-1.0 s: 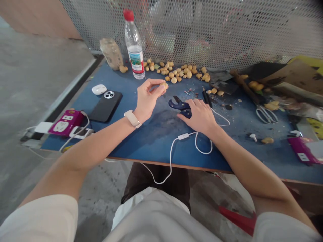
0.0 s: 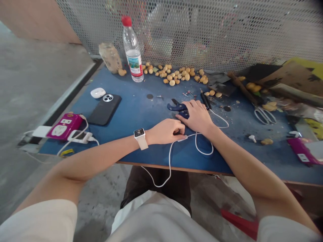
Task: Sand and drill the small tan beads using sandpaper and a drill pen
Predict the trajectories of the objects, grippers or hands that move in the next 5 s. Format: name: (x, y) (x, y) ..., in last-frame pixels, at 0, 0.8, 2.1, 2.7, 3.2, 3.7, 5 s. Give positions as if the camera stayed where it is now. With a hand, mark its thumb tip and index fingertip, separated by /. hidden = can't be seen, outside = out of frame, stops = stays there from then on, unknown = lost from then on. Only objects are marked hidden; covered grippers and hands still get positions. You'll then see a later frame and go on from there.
small tan bead: hidden hidden hidden (169, 99) (171, 99) (177, 101) (179, 102)
blue-handled cutting pliers: (182, 110) (181, 111) (181, 110) (190, 104) (181, 108) stops
left hand: (187, 137)/(178, 138) (186, 139)/(177, 138) (182, 129)/(182, 128) (175, 104)/(171, 99) (173, 107)/(175, 95) (177, 109)/(175, 98) (177, 108)/(175, 100)
right hand: (176, 113)/(180, 104) (177, 113)/(180, 105) (178, 113)/(181, 105) (180, 108)/(184, 99) (175, 114)/(180, 102) stops

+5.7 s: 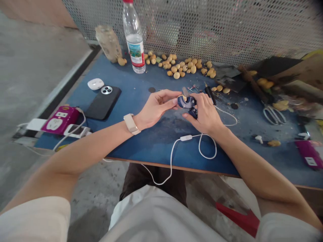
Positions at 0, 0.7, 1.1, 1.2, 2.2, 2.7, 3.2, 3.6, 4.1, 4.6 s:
small tan bead: (184, 98) (183, 100) (182, 99) (181, 98) (171, 94) (163, 90) (165, 93) (166, 96) hidden hidden
blue-handled cutting pliers: (190, 106) (188, 109) (189, 109) (187, 110) (192, 107) (196, 116) stops
black drill pen: (209, 94) (209, 94) (209, 94) (209, 94) (209, 94) (209, 94) (209, 94) (213, 94) (235, 81) (195, 108)
left hand: (179, 102)/(180, 96) (181, 103)/(174, 100) (180, 102)/(172, 100) (180, 104)/(171, 100) (168, 96)/(171, 90) (162, 91)/(163, 87) (163, 95)/(166, 91) (165, 97)/(171, 98) (167, 94)/(169, 101) (170, 102)/(171, 103)
right hand: (178, 115)/(184, 97) (181, 114)/(185, 97) (180, 114)/(184, 101) (178, 115)/(184, 101) (188, 108)/(190, 98) (173, 100)/(170, 102) unknown

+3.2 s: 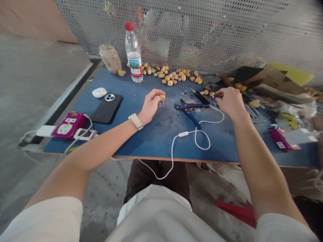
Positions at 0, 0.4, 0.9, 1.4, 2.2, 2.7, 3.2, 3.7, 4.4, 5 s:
small tan bead: (162, 97) (163, 100) hidden hidden hidden hidden hidden hidden (162, 104) (161, 102)
black drill pen: (201, 98) (200, 96) (213, 86) (188, 106) (201, 96) (196, 88) (189, 87) (183, 91) (181, 101) (185, 107)
thin metal drill bit: hidden hidden hidden hidden hidden hidden hidden hidden (172, 103) (169, 97)
left hand: (161, 100)/(162, 96) (162, 101)/(167, 101) (163, 98)/(166, 104) (167, 105)/(168, 106) (154, 99)/(155, 100) (155, 96)/(157, 94) (158, 100)/(160, 99) (166, 99)/(165, 103) (173, 105)/(172, 106) (170, 101)/(166, 105)

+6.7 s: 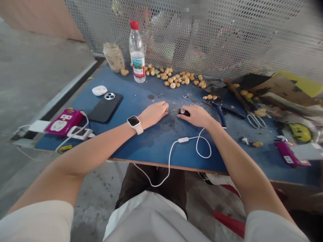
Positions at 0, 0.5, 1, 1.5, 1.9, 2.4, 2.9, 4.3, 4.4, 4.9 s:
small tan bead: hidden hidden hidden hidden hidden hidden (167, 114) (164, 98) (165, 99) (166, 101)
black drill pen: (184, 112) (182, 114) (184, 108) (187, 106) (187, 107) (187, 106) (188, 106) (184, 109) stops
white cable with inline switch: (183, 140) (183, 140) (183, 140) (176, 126) (173, 122) stops
left hand: (165, 112)/(165, 114) (165, 112)/(165, 113) (171, 113)/(169, 111) (177, 128)/(176, 129) (174, 125)/(171, 127) (174, 125)/(172, 127) (171, 118)/(174, 116) (162, 95)/(165, 98) (161, 97)/(167, 98) (163, 100)/(169, 99)
right hand: (178, 115)/(182, 116) (177, 116)/(180, 116) (178, 110)/(180, 110) (182, 107)/(183, 106) (182, 107)/(183, 107) (182, 107)/(182, 107) (183, 107)/(183, 107) (178, 108)/(182, 113) stops

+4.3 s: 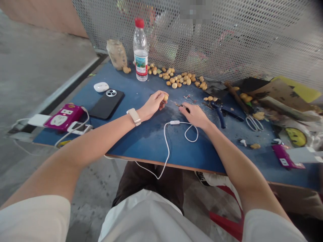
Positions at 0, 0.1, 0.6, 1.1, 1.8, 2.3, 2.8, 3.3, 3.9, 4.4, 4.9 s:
left hand: (163, 94)/(167, 98) (163, 96)/(168, 97) (165, 99)/(170, 99) (166, 101)/(171, 99) stops

